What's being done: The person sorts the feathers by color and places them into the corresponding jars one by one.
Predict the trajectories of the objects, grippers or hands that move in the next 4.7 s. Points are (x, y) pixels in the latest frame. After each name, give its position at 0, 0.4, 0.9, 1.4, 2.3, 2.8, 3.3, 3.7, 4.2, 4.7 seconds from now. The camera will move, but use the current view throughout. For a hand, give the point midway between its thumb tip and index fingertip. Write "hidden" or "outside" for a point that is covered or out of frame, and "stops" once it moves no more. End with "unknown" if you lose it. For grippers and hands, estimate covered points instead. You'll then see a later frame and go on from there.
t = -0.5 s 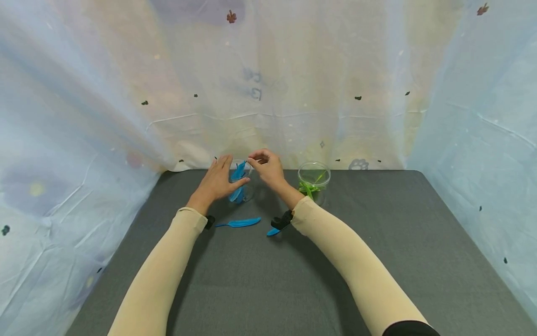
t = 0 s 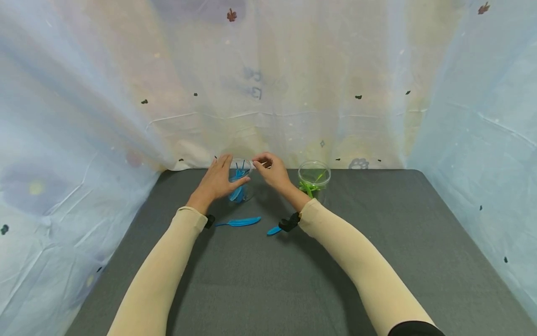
blue feather: (278, 230) (278, 230) (278, 230) (278, 230) (278, 230) (280, 224) (281, 223) (282, 223) (282, 215) (285, 213)
right hand: (249, 162) (257, 169) (267, 191) (283, 208) (290, 216) (294, 221) (296, 223) (297, 224) (299, 218) (297, 210)

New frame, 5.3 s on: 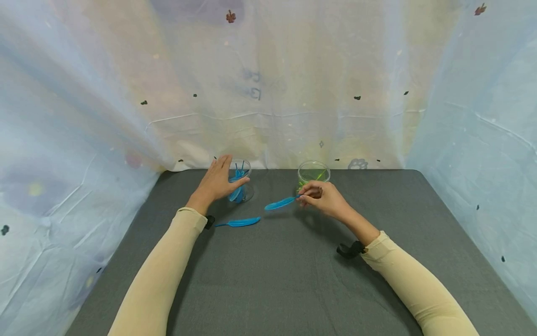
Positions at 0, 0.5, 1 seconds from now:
blue feather: (282, 203) (280, 186) hidden
right hand: (297, 198) (294, 186) unknown

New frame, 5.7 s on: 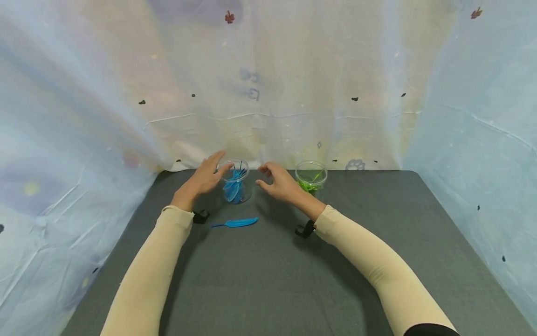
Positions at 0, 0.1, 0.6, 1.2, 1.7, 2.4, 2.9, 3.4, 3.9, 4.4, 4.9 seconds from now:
blue feather: (238, 223) (238, 223) (238, 223) (238, 223) (238, 223) (238, 223) (238, 225) (236, 219) (227, 220) (215, 196) (195, 170)
left hand: (223, 157) (218, 157) (208, 181) (212, 211) (212, 228) (211, 229) (212, 230) (209, 225) (202, 212) (189, 192) (178, 167)
right hand: (253, 176) (252, 174) (242, 168) (234, 165) (230, 166) stops

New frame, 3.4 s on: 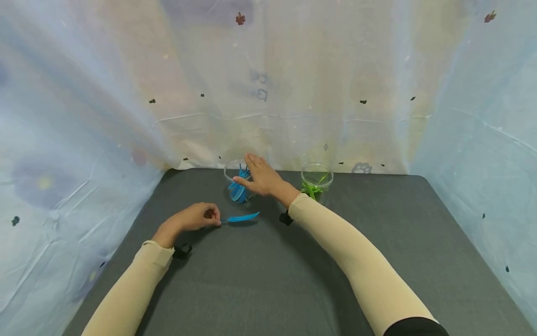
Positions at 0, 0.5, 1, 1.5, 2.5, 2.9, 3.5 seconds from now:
blue feather: (241, 218) (232, 219) (221, 195) (203, 169) (229, 165) (237, 169) hidden
left hand: (215, 223) (207, 211) (196, 190) (185, 165) (210, 157) (220, 159) unknown

